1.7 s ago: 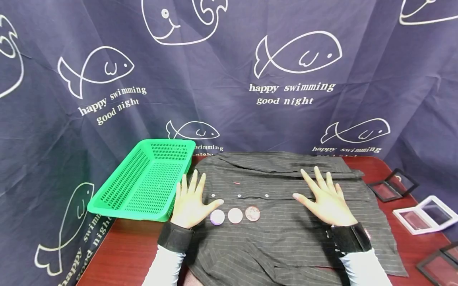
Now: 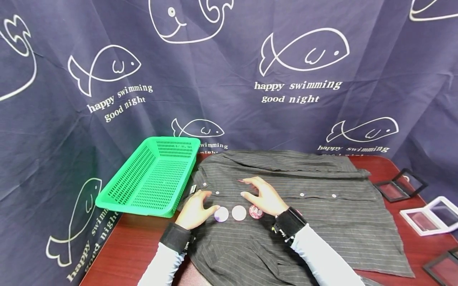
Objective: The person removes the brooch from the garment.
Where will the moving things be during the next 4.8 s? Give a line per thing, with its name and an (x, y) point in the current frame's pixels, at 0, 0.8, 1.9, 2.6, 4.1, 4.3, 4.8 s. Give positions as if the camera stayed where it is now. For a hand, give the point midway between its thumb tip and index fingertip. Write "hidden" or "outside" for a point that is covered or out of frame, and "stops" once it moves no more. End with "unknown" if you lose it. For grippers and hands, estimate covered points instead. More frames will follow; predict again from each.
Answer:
left hand: (218, 201) (220, 210) (218, 215) (220, 215) (221, 209) stops
right hand: (246, 188) (232, 202) (230, 212) (231, 211) (227, 209) (228, 209) (228, 213)

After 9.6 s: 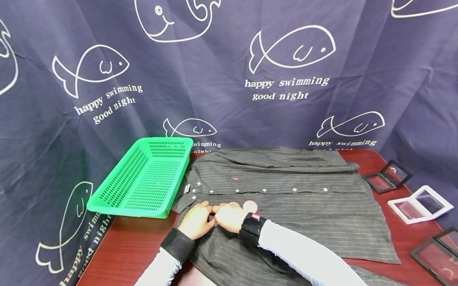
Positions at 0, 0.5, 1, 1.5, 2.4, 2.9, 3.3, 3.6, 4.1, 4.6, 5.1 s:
round purple pin badge: (215, 219) (216, 220) (215, 219) (217, 219) (215, 218) (213, 217) (213, 214) (213, 212) stops
right hand: (223, 223) (222, 223) (221, 223) (224, 222) (223, 222) (223, 220) (222, 217) (222, 215) (223, 213) stops

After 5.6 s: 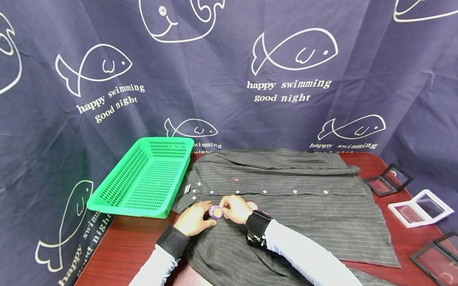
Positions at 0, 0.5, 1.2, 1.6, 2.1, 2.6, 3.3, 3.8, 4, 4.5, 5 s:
round purple pin badge: (216, 212) (217, 213) (216, 216) (217, 217) (220, 217) (229, 207) (243, 193) (268, 177) stops
right hand: (227, 212) (227, 213) (227, 215) (227, 216) (230, 215) (239, 207) (255, 195) (278, 178) stops

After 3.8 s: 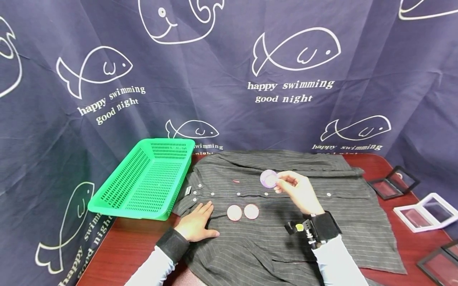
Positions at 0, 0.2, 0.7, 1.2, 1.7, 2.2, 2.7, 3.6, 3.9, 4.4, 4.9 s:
round purple pin badge: (269, 179) (271, 177) (271, 179) (271, 178) (269, 178) (264, 181) (260, 184) (255, 189) stops
right hand: (280, 181) (282, 179) (281, 180) (281, 181) (280, 181) (276, 185) (271, 188) (266, 193) (267, 192) (272, 181) (267, 184)

